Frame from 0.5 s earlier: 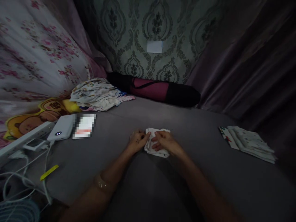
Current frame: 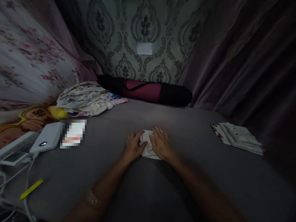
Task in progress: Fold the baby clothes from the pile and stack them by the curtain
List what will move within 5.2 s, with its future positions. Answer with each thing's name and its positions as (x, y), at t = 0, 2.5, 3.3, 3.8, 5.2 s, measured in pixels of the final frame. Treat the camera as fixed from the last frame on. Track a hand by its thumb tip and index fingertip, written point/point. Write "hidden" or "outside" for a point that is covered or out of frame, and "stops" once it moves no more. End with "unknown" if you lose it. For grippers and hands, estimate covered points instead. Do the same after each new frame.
small white baby garment with tiny print: (150, 145) (152, 144) (152, 144) (152, 144) (154, 140)
left hand: (145, 142)/(144, 133) (140, 137)/(139, 137) (139, 137)/(140, 136) (143, 139)/(140, 142) (154, 132)/(145, 128)
right hand: (152, 137)/(152, 129) (158, 158)/(153, 151) (148, 141)/(149, 131) (147, 143)/(148, 134) (179, 149)/(177, 141)

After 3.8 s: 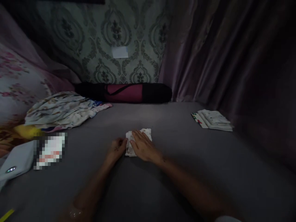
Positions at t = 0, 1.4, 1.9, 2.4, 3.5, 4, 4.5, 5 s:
small white baby garment with tiny print: (138, 142) (139, 138) (145, 132) hidden (151, 143) (151, 143) (147, 143) (145, 145)
left hand: (127, 139)/(126, 142) (137, 130)/(129, 129) (149, 133)/(145, 127) unknown
right hand: (131, 142)/(132, 133) (163, 140)/(161, 134) (162, 141)/(161, 134) (161, 141)/(160, 133) (166, 136)/(163, 131) (164, 137)/(161, 132) (160, 142)/(158, 140) (153, 144)/(152, 141)

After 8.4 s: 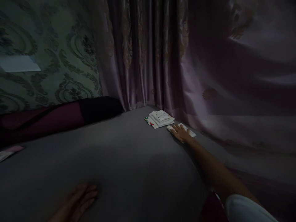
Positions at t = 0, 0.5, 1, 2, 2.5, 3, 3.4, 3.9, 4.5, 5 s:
white lion-print long-sleeved baby shirt: outside outside outside outside outside outside (40, 158) (85, 166) (90, 175) (98, 158)

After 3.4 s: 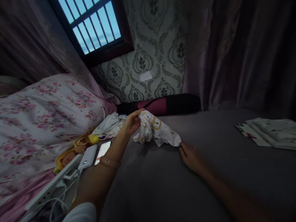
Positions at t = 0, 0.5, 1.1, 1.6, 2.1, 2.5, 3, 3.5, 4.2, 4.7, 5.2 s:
white lion-print long-sleeved baby shirt: (152, 128) (169, 146) (171, 154) (178, 146) (178, 158) (170, 157) (174, 147) (175, 138) (173, 122) (173, 110) (174, 120)
left hand: (141, 114)/(145, 110) (178, 141)/(178, 131) (165, 165)/(169, 158) (173, 145)/(175, 144) (164, 132)/(162, 133) (161, 144)/(160, 146) (160, 136)/(159, 135) (158, 121)/(158, 122) (149, 105)/(150, 107) (157, 101)/(158, 104) (161, 101)/(160, 103)
right hand: (181, 150)/(175, 144) (183, 146)/(183, 131) (178, 148)/(181, 154) (188, 135)/(187, 138) (192, 129)/(195, 121) (181, 155)/(182, 155) (193, 138)/(191, 131) (195, 125)/(196, 126) (198, 108)/(197, 110) (191, 102)/(190, 105) (191, 102)/(190, 104)

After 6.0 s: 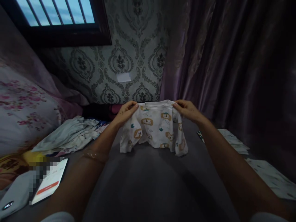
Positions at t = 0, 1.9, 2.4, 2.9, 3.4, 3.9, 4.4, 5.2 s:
white lion-print long-sleeved baby shirt: (154, 126) (151, 176) (152, 169) (151, 164) (150, 164) (150, 164) (148, 162) (147, 160)
left hand: (140, 106)/(138, 107) (131, 140)/(131, 142) (133, 138)/(132, 140) (133, 135)/(132, 137) (145, 140)/(143, 137) (143, 139)/(142, 135) (104, 163)/(102, 165) (98, 149)/(93, 150)
right hand: (172, 104)/(170, 106) (165, 140)/(165, 140) (162, 138)/(163, 138) (161, 135)/(162, 136) (152, 141)/(153, 137) (152, 143)/(154, 136) (149, 144)/(149, 138) (131, 144)/(129, 142)

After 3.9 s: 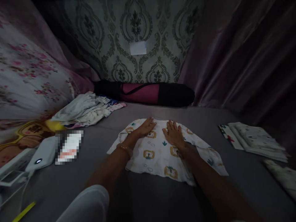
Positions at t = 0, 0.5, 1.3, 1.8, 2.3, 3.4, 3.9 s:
white lion-print long-sleeved baby shirt: (160, 150) (159, 148) (159, 146) (159, 146) stops
left hand: (155, 124)/(154, 119) (115, 141)/(113, 142) (109, 127)/(104, 127) (106, 125)/(101, 126) (101, 115)/(100, 115) (138, 122)/(140, 118) (127, 124)/(125, 120)
right hand: (164, 130)/(167, 123) (162, 130)/(162, 124) (142, 127)/(140, 124) (140, 123)/(138, 121) (135, 124)/(139, 119) (143, 119)/(144, 115) (139, 121)/(140, 117)

